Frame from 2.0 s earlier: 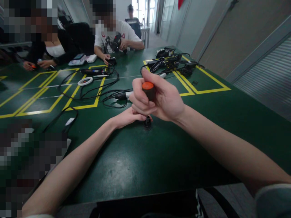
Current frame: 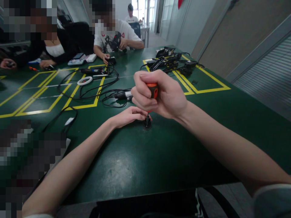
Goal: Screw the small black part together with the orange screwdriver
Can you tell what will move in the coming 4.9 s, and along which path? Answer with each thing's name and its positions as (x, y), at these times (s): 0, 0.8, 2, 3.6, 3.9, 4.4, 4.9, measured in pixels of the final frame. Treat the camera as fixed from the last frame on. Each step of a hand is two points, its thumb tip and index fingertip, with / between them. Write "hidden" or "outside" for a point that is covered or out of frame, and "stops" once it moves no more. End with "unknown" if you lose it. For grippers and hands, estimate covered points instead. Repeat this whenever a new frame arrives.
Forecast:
orange and black screwdriver: (151, 94) (147, 94) (150, 96) (148, 102) (148, 101) (145, 97) (150, 94)
left hand: (147, 121)/(151, 120) (144, 128)/(151, 120) (145, 122)/(151, 120) (152, 116)/(155, 114) (150, 118)/(153, 111) (151, 117)/(154, 114) (148, 118)/(151, 120)
right hand: (133, 72)/(149, 94) (132, 61)/(145, 96) (136, 72)/(147, 91) (134, 63)/(148, 107) (139, 59)/(143, 101) (137, 54)/(145, 103) (140, 56)/(147, 95)

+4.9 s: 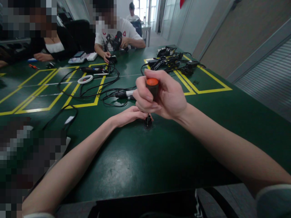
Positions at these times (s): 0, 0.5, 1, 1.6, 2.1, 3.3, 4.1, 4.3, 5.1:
left hand: (149, 118)/(152, 120) (148, 111)/(151, 117) (140, 112)/(152, 119) (150, 115)/(151, 118) (151, 117)/(152, 119) (149, 119)/(153, 117) stops
right hand: (142, 54)/(149, 94) (147, 51)/(148, 91) (140, 55)/(146, 93) (147, 48)/(157, 102) (149, 45)/(153, 95) (139, 54)/(151, 100) (143, 49)/(147, 91) (135, 62)/(146, 93) (145, 73)/(155, 85)

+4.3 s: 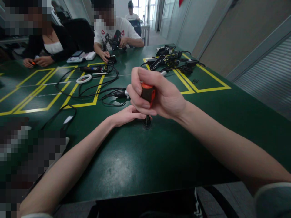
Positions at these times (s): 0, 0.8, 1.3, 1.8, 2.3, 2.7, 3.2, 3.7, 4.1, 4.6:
orange and black screwdriver: (148, 96) (155, 91) (152, 91) (151, 91) (152, 91) (154, 91) (152, 91) (153, 91) (152, 94) (154, 94)
right hand: (132, 60)/(144, 91) (143, 72)/(153, 84) (142, 74)/(149, 83) (139, 50)/(148, 95) (139, 56)/(153, 94) (143, 43)/(151, 93) (139, 53)/(148, 88) (142, 61)/(149, 89) (134, 65)/(152, 97) (132, 69)/(153, 95)

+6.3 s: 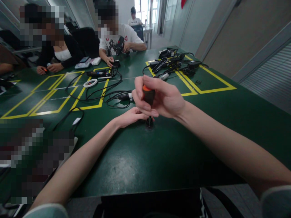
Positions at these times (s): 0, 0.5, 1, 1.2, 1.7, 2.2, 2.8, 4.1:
left hand: (151, 120)/(153, 120) (151, 119)/(152, 120) (150, 119)/(154, 122) (146, 119)/(153, 122) (151, 131)/(154, 123) stops
right hand: (135, 69)/(144, 97) (137, 74)/(145, 95) (140, 72)/(146, 93) (139, 65)/(148, 94) (142, 66)/(147, 95) (136, 78)/(145, 92) (138, 73)/(133, 99) (139, 63)/(139, 100)

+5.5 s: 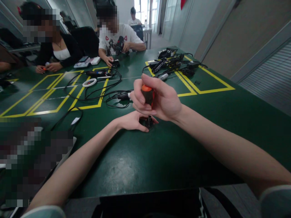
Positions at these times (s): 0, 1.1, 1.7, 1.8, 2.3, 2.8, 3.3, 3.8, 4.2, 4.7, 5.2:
orange and black screwdriver: (148, 97) (150, 94) (148, 96) (148, 96) (147, 99) (146, 101) (145, 101) (143, 99) (152, 87) (151, 94) (157, 87)
small black part: (148, 122) (148, 122) (148, 122) (148, 122) (148, 122) (148, 123) (148, 123) (148, 122) (149, 119) (138, 121) (133, 117)
left hand: (149, 133)/(157, 124) (151, 134)/(158, 125) (150, 133)/(158, 125) (150, 133)/(158, 125) (151, 133)/(157, 124) (151, 133)/(154, 126) (151, 132)/(154, 125) (152, 132)/(150, 125) (149, 130)/(151, 119) (138, 122)/(139, 121) (136, 113)/(137, 118)
right hand: (140, 58)/(145, 101) (143, 63)/(149, 96) (139, 67)/(145, 98) (138, 68)/(146, 100) (136, 71)/(144, 102) (135, 72)/(141, 106) (138, 69)/(141, 106) (139, 68)/(139, 103) (138, 75)/(143, 89) (138, 73)/(142, 95) (151, 69)/(150, 90)

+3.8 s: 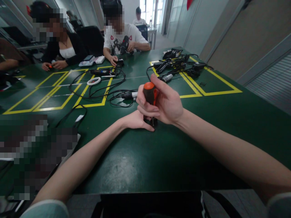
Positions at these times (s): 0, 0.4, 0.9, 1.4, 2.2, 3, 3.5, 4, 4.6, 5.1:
orange and black screwdriver: (150, 98) (160, 86) (158, 93) (164, 86) (158, 92) (158, 93) (156, 94) (156, 95) (166, 83) (166, 86)
small black part: (151, 122) (153, 118) (142, 120) (137, 116) (139, 119) (139, 119) (142, 122) (139, 118) (144, 110) (151, 114)
left hand: (155, 132)/(153, 124) (153, 130)/(154, 119) (141, 122)/(142, 120) (140, 112)/(140, 117) (139, 116)/(139, 121) (140, 116)/(139, 121) (144, 118)/(140, 121) (142, 115)/(139, 119) (145, 113)/(144, 109) (151, 120)/(152, 113)
right hand: (147, 66)/(145, 102) (147, 73)/(149, 88) (146, 71)/(148, 94) (160, 68)/(157, 89) (148, 77)/(151, 94) (147, 78)/(150, 95) (143, 82)/(149, 100) (143, 82)/(149, 99) (157, 66)/(160, 89) (157, 70)/(160, 91)

